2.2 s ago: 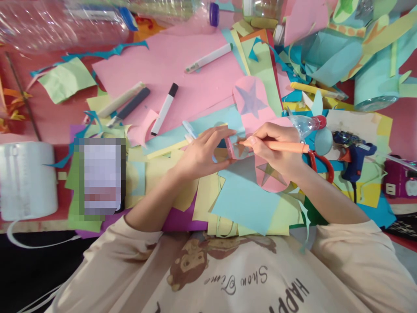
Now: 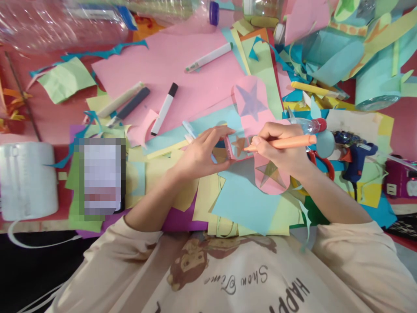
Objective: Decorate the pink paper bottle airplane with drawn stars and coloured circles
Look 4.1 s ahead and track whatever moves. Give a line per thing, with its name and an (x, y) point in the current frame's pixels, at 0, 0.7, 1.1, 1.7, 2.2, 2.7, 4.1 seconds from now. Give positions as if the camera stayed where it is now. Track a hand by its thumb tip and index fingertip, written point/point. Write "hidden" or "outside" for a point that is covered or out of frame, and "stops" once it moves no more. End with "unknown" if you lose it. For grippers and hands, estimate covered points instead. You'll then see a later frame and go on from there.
orange marker: (281, 143) (281, 143) (282, 143) (281, 143) (290, 134) (312, 117) (305, 128)
pink paper bottle airplane: (264, 130) (264, 131) (264, 131) (265, 132) (265, 132) (264, 121) (241, 122)
left hand: (230, 157)/(234, 134) (230, 158)/(235, 134) (231, 158)/(234, 135) (230, 157)/(234, 135) (230, 159)/(234, 133) (228, 148)/(222, 119) (223, 157)/(232, 139)
right hand: (253, 140)/(269, 153) (251, 140)/(271, 152) (253, 138)/(270, 151) (255, 141)/(268, 154) (259, 129)/(272, 144) (290, 105)/(283, 91) (279, 132)/(294, 110)

